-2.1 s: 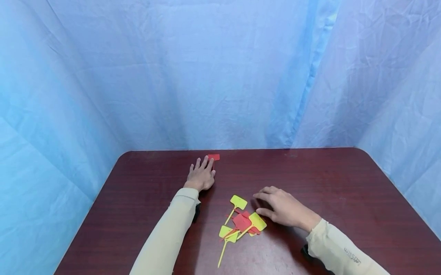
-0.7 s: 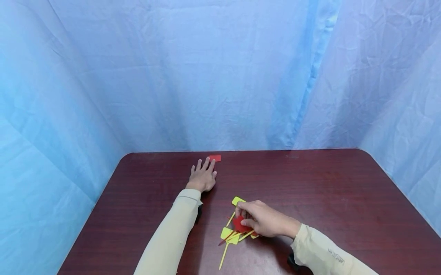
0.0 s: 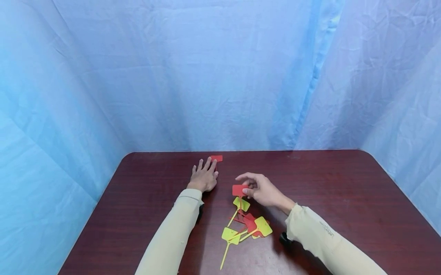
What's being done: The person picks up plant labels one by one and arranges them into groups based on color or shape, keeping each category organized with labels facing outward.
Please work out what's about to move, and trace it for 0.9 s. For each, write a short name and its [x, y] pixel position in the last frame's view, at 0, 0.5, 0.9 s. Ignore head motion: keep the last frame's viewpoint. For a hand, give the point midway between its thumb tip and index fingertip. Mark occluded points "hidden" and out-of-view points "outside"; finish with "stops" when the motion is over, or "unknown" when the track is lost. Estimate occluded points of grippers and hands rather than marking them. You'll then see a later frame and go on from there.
red plant label: [240, 192] [239, 179] hidden
right hand: [240, 185] [241, 175] unknown

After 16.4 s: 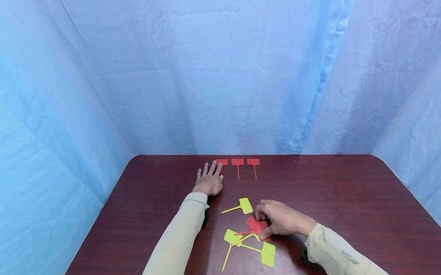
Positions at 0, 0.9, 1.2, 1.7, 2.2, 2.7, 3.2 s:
red plant label: [260, 230] [260, 225] [259, 222] [261, 211] [264, 198] [266, 192] [270, 184]
right hand: [260, 229] [259, 224] [259, 222] [259, 214] [261, 201] [267, 191] [272, 183]

